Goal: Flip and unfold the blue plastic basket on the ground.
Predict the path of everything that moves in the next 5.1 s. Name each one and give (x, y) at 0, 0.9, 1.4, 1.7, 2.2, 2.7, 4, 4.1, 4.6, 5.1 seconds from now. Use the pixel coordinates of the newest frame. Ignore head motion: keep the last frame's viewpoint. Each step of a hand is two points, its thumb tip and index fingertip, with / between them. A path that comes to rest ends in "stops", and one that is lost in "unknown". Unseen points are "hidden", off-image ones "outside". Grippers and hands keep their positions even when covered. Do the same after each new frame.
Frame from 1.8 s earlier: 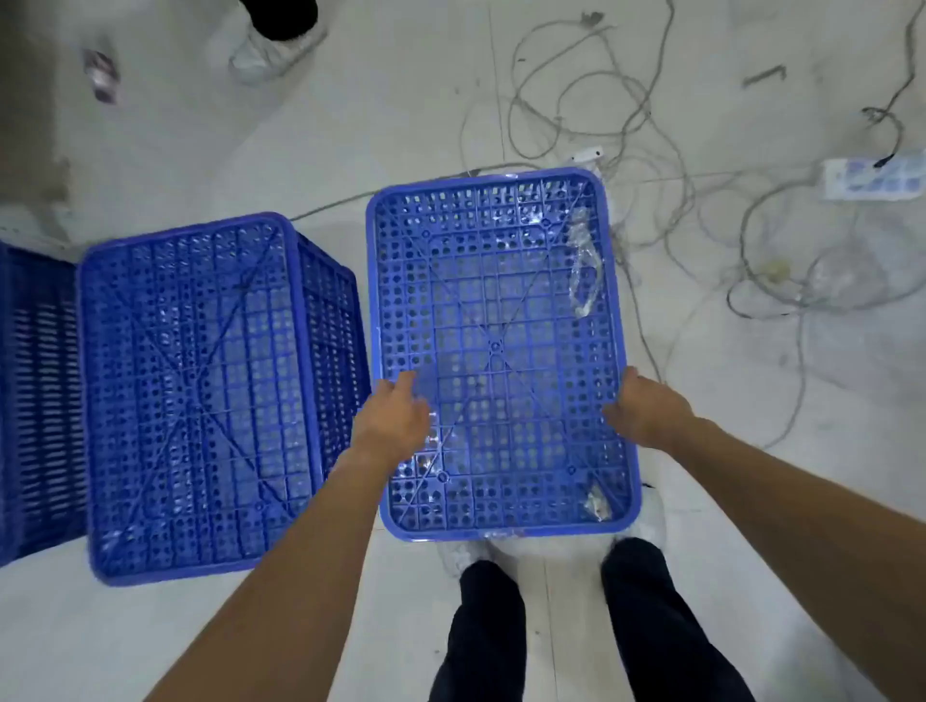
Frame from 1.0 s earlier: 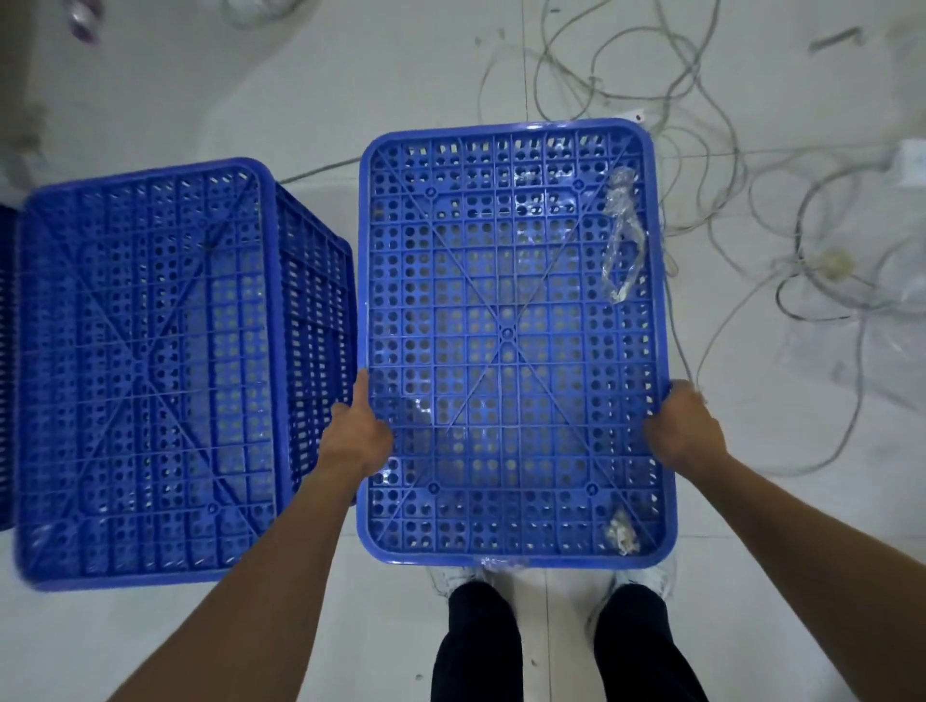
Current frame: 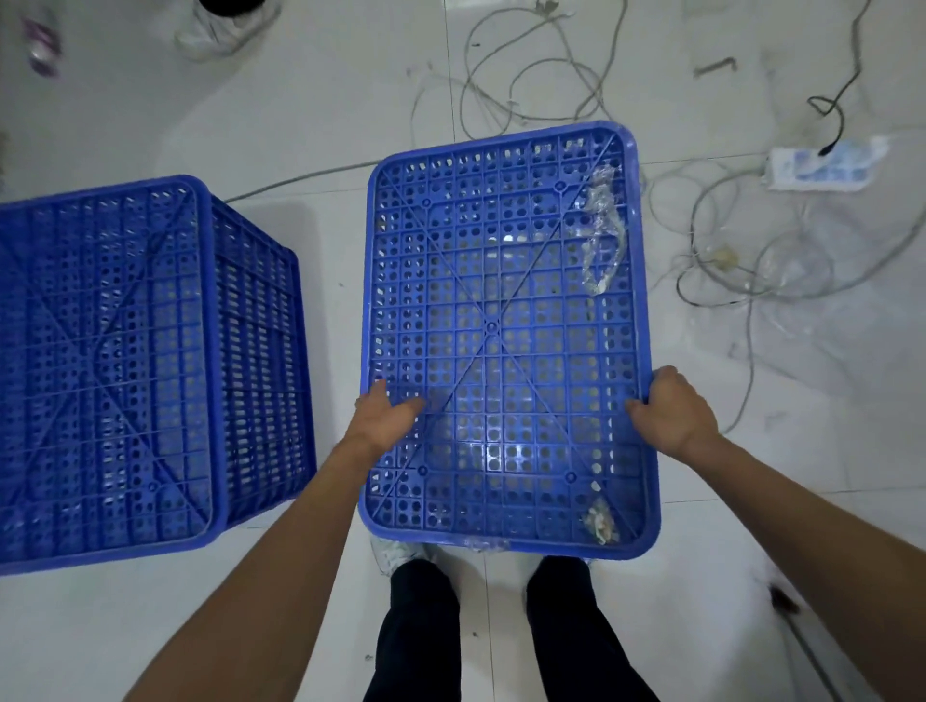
blue perforated plastic basket: (503, 340) (402, 325) (368, 331) (352, 330) (420, 345) (460, 332) (391, 332) (396, 337) (380, 341) (378, 340)
left hand: (421, 396)/(378, 377) (405, 374)/(374, 362) (253, 383)/(236, 396) (242, 392)/(233, 398) (314, 398)/(305, 403) (353, 387)/(347, 388) (287, 391)/(271, 388) (283, 399)/(272, 403) (277, 407)/(273, 406) (255, 377)/(237, 363)
right hand: (625, 400)/(654, 392) (411, 388)/(407, 366) (461, 378)/(517, 352) (450, 358)/(473, 377) (513, 376)/(523, 395) (552, 375)/(562, 409) (312, 420)/(344, 385) (359, 395)/(388, 367) (512, 341)/(529, 338) (509, 318)/(520, 313)

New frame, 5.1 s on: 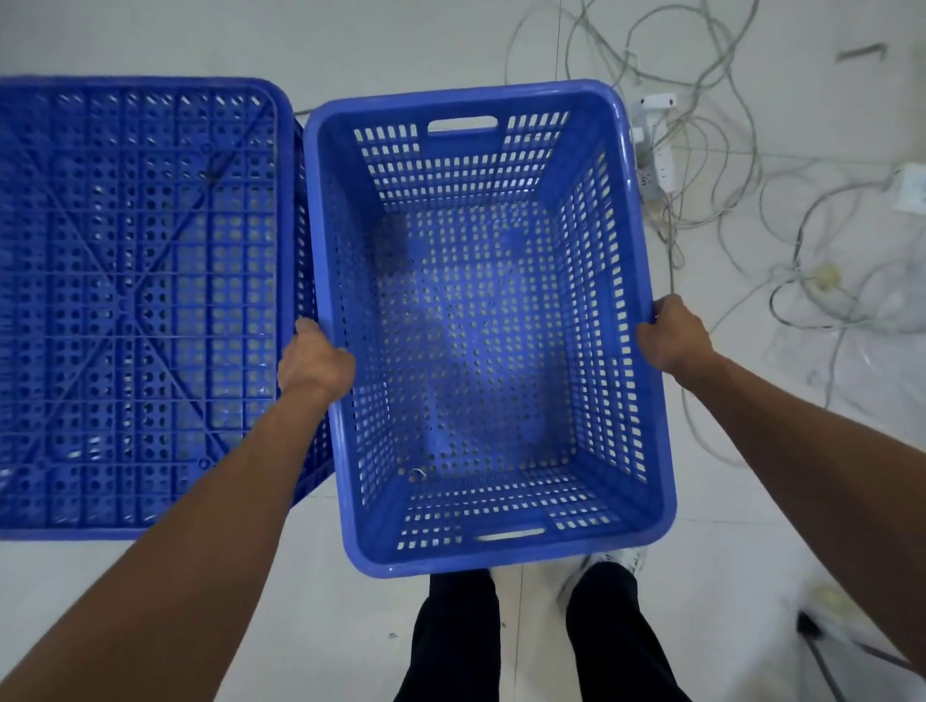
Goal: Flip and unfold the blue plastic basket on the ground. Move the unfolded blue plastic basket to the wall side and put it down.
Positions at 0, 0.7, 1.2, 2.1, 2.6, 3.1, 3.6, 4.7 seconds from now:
blue perforated plastic basket: (486, 329) (558, 361) outside hidden hidden hidden outside outside
left hand: (337, 353)/(312, 332) (324, 367)/(286, 340) unknown
right hand: (644, 327)/(652, 321) (792, 319)/(807, 330) unknown

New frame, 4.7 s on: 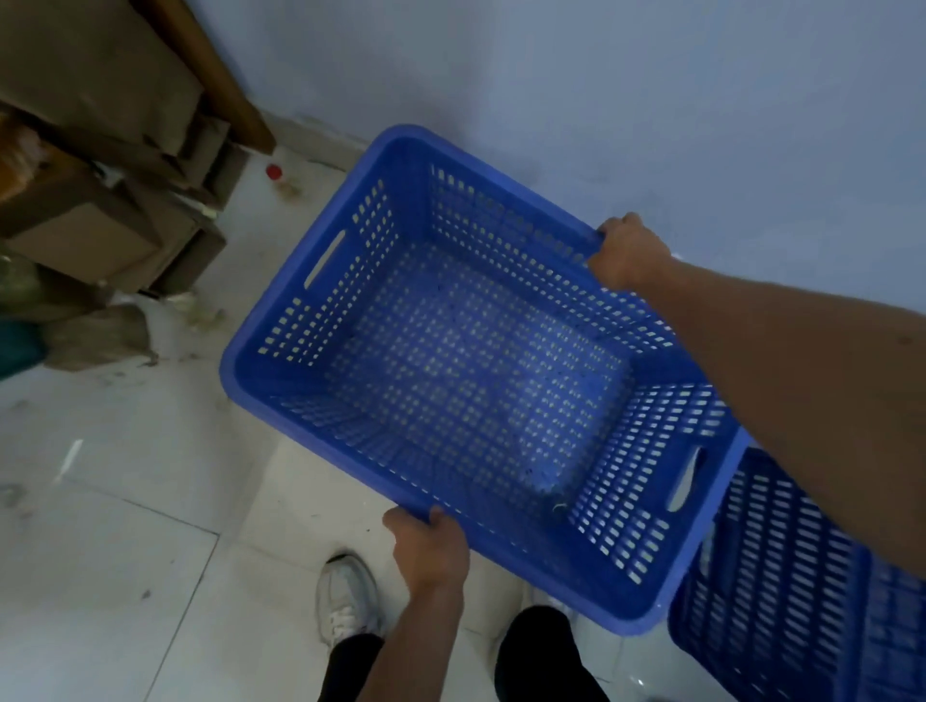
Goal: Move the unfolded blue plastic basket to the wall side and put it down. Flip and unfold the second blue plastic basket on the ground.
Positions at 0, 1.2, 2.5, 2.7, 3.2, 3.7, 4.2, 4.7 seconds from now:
blue perforated plastic basket: (485, 379) (489, 358) (503, 300) (554, 279) stops
left hand: (432, 510)/(420, 511) (387, 507)/(379, 484) (444, 428)/(433, 401) (457, 466)/(459, 424) outside unknown
right hand: (590, 259)/(607, 234) (508, 553)/(506, 514) (578, 476)/(572, 447) (597, 526)/(593, 490) outside unknown

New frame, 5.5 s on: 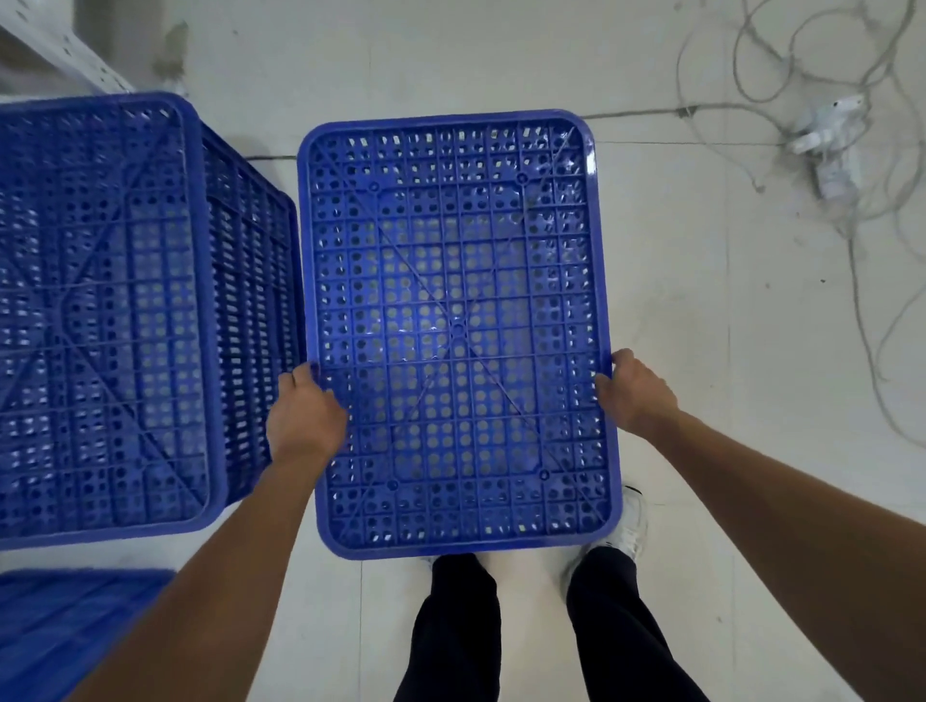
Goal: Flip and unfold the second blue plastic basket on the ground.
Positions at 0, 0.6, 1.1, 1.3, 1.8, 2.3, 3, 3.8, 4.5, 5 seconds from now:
blue perforated plastic basket: (459, 334) (485, 339) (557, 334) (553, 328) (563, 319) (543, 319) (466, 327) (562, 322) (552, 318) (519, 327)
left hand: (326, 394)/(301, 368) (360, 389)/(344, 360) (471, 370)/(445, 337) (499, 369)/(460, 342) (531, 408)/(486, 363) (625, 371)/(618, 364) (381, 370)/(363, 367) (498, 373)/(475, 363) (526, 393)/(453, 370) (524, 371)/(480, 355)
right hand: (601, 374)/(612, 371) (643, 383)/(649, 379) (742, 393)/(747, 390) (753, 390)/(756, 391) (799, 368)/(809, 364) (679, 372)/(704, 363) (592, 386)/(614, 398) (732, 387)/(722, 426) (740, 419)/(742, 464) (476, 456)/(490, 475)

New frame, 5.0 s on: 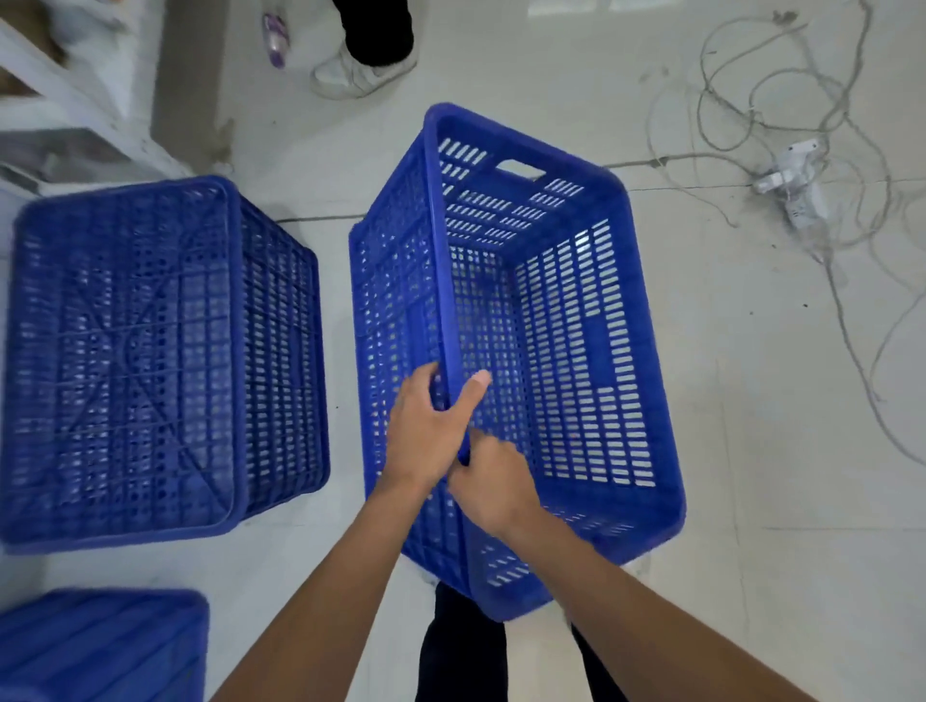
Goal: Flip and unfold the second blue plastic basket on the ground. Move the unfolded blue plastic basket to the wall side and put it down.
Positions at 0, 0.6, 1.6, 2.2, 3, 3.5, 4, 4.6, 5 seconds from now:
blue perforated plastic basket: (509, 355) (451, 356) (437, 362) (435, 385) outside hidden hidden hidden outside
left hand: (481, 375)/(453, 368) (336, 392)/(330, 389) (318, 384)/(300, 373) (289, 377)/(270, 372) outside unknown
right hand: (448, 452)/(460, 467) (382, 423)/(409, 411) (565, 349)/(573, 335) (591, 340)/(603, 338) outside unknown

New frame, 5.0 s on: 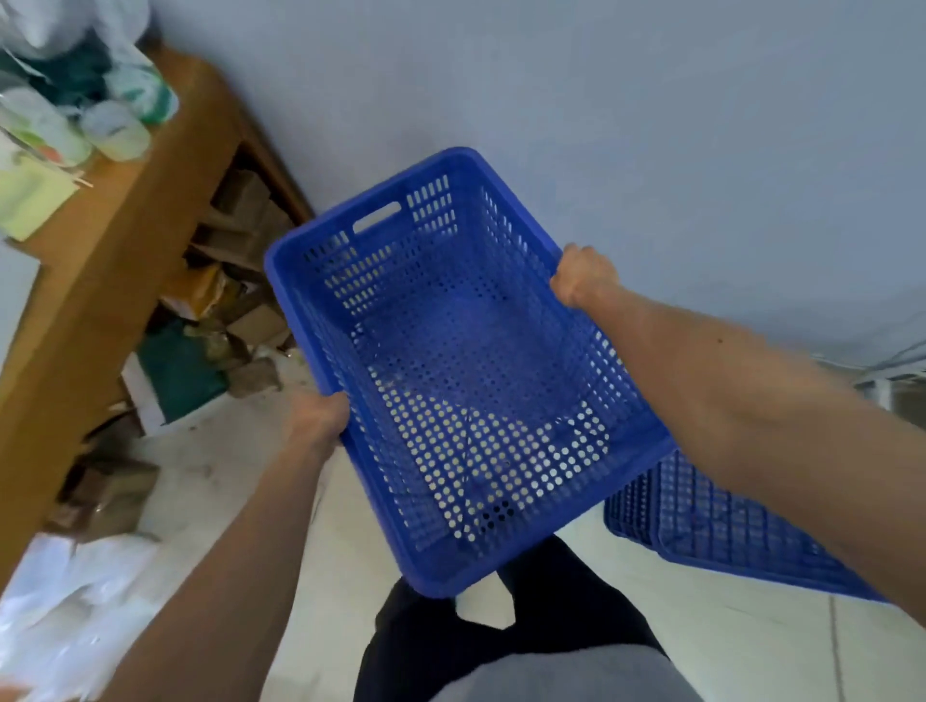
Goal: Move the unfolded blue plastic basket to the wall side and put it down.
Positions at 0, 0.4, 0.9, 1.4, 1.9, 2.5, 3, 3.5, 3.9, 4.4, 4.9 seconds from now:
blue perforated plastic basket: (460, 369) (459, 315) (476, 276) (477, 269) (482, 253) (474, 276) stops
left hand: (352, 397)/(343, 405) (412, 390)/(418, 405) (461, 363)/(472, 371) (465, 353)/(474, 363) (472, 344)/(440, 371) (368, 338)/(376, 329) (367, 334)/(377, 326) (364, 332)/(382, 317) (357, 339)/(373, 322) (356, 342)/(374, 321) (372, 372)/(388, 324)
right hand: (562, 274)/(573, 261) (519, 213)/(529, 198) (509, 176)/(513, 160) (507, 192)/(510, 164) (499, 321)/(499, 289) (520, 374)/(529, 370) (523, 371)/(532, 364) (526, 374)/(543, 364) (536, 377)/(553, 369) (538, 376)/(551, 364) (524, 403)/(540, 369)

